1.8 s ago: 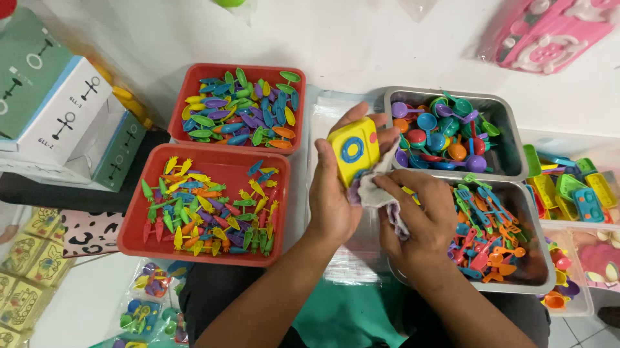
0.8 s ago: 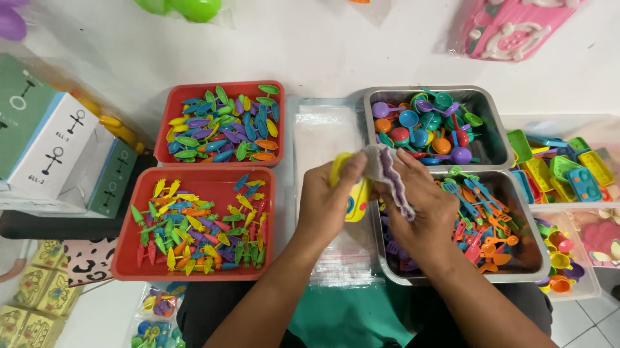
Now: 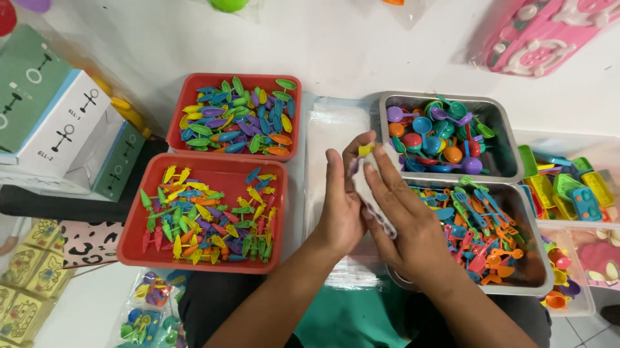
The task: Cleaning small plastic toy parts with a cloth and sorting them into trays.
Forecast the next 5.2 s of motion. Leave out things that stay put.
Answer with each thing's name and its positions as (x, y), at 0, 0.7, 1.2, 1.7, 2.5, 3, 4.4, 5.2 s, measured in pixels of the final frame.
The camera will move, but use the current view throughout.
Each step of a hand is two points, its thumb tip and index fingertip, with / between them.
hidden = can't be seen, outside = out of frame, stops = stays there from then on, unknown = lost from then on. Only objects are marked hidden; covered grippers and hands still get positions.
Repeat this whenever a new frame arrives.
yellow toy stove with blue burners: (365, 155) (377, 171) (373, 176) (364, 165) (359, 165) (374, 167) (371, 174) (373, 159)
grey and purple cleaning cloth: (374, 189) (414, 195) (397, 180) (381, 194) (378, 203) (388, 217) (403, 202) (382, 183)
left hand: (328, 154)/(372, 139) (345, 155)/(376, 124) (357, 144)/(397, 148) (348, 137)/(385, 152) (327, 141)/(378, 133) (354, 168)/(387, 134) (351, 152)/(382, 128) (354, 159)/(381, 133)
right hand: (367, 211)/(366, 169) (390, 175)/(403, 171) (401, 187)/(386, 175) (384, 201)/(367, 187) (368, 205)/(361, 197) (380, 199)/(373, 198) (409, 189)/(417, 177) (374, 211)/(363, 199)

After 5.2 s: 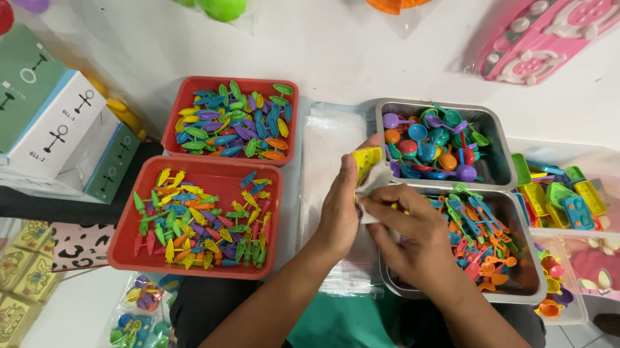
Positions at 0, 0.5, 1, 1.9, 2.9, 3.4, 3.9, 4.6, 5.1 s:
yellow toy stove with blue burners: (366, 164) (371, 161) (370, 189) (383, 164) (383, 208) (374, 191) (386, 208) (367, 176) (360, 165)
grey and purple cleaning cloth: (375, 189) (376, 185) (385, 179) (391, 190) (400, 166) (390, 176) (394, 172) (392, 170) (390, 195)
left hand: (346, 164)/(374, 138) (350, 157)/(385, 145) (357, 161)/(390, 147) (376, 172)/(388, 134) (365, 164)/(393, 168) (366, 159)/(396, 151) (389, 171)/(384, 216) (370, 155)/(375, 132) (359, 159)/(308, 130)
right hand: (367, 216)/(355, 204) (368, 213)/(358, 198) (382, 200)/(369, 185) (387, 185)/(380, 175) (392, 189)/(384, 174) (393, 187)/(384, 176) (406, 194)/(393, 169) (390, 185)/(398, 162) (386, 187)/(398, 171)

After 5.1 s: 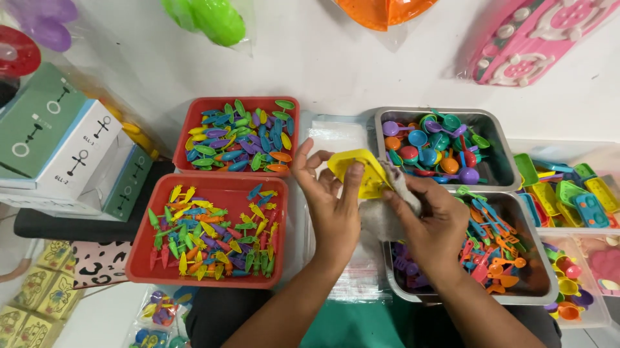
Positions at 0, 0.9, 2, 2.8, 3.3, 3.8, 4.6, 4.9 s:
yellow toy stove with blue burners: (360, 174) hidden (333, 172) (354, 180) (349, 181) (323, 195) stops
grey and purple cleaning cloth: (392, 201) (369, 181) (354, 194) (406, 196) (457, 176) (420, 204) (345, 175) (348, 173)
left hand: (359, 168)/(310, 142) (322, 164)/(362, 147) (308, 156)/(349, 139) (355, 159)/(338, 150) (355, 186)/(347, 161) (424, 194)/(414, 195) (345, 166)/(345, 148) (351, 166)/(341, 148)
right hand: (388, 194)/(399, 178) (362, 224)/(351, 192) (352, 231)/(340, 208) (406, 193)/(408, 183) (464, 155)/(465, 155) (418, 181)/(429, 179) outside (596, 295)/(592, 289)

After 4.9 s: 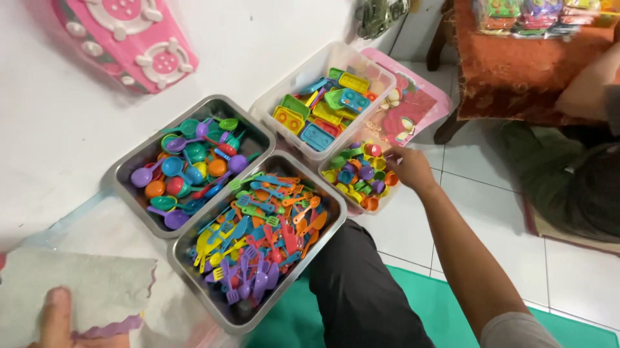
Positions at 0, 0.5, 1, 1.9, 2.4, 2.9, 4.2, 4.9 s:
grey and purple cleaning cloth: (77, 295) (61, 300) (72, 285) (100, 285) (94, 289) (85, 298) (111, 290) (48, 305)
small yellow toy pot: hidden hidden (355, 119) (82, 310) (115, 297) (69, 314) (93, 269) (98, 255)
left hand: (66, 291)/(41, 280) (21, 315)/(27, 279) (31, 298)/(60, 270) (66, 299)/(98, 250) (55, 302)/(95, 254) (46, 304)/(93, 273) (77, 290)/(116, 268) (32, 322)/(92, 278)
right hand: (389, 161)/(385, 158) (380, 149)/(393, 146) (357, 116)/(343, 105) (88, 329)/(72, 288) (119, 314)/(108, 274) (77, 329)/(59, 296) (101, 292)/(84, 255) (103, 276)/(88, 240)

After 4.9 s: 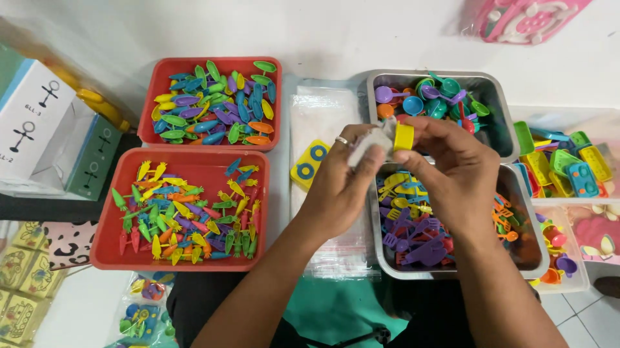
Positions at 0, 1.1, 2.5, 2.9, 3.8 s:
grey and purple cleaning cloth: (371, 145) (369, 145) (378, 168) (370, 168) (364, 155)
small yellow toy pot: (403, 137) (394, 144) (396, 148) hidden hidden
left hand: (379, 151)/(392, 150) (378, 150)/(388, 143) (385, 168)/(390, 148) (375, 159)/(383, 146) (367, 150)/(377, 137)
right hand: (393, 155)/(406, 121) (382, 163)/(400, 128) (405, 163)/(396, 142) (377, 165)/(381, 142) (369, 154)/(371, 135)

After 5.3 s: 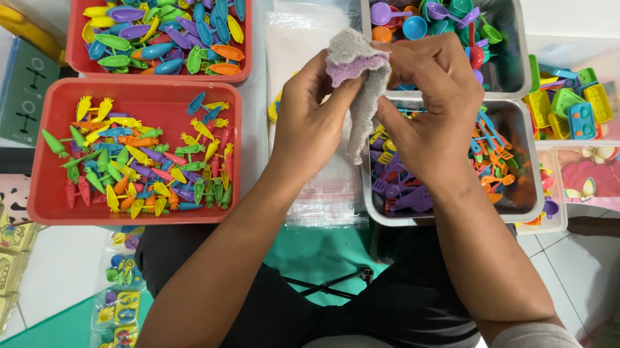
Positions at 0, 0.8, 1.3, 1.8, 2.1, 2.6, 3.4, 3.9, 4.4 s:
small yellow toy pot: hidden hidden hidden (378, 77) (374, 61) (381, 47) (386, 72) (384, 70) (381, 64)
left hand: (363, 71)/(373, 55) (359, 67)/(373, 56) (364, 67)/(375, 56) (344, 67)/(360, 68) (359, 83)/(365, 62) (359, 66)/(368, 54) (366, 47)/(370, 69) (362, 50)/(374, 69) (356, 57)/(367, 65)
right hand: (366, 82)/(373, 47) (363, 79)/(371, 43) (358, 83)/(370, 40) (380, 86)/(377, 56) (375, 75)/(378, 55) (382, 74)/(382, 52) (369, 84)/(370, 57) stops

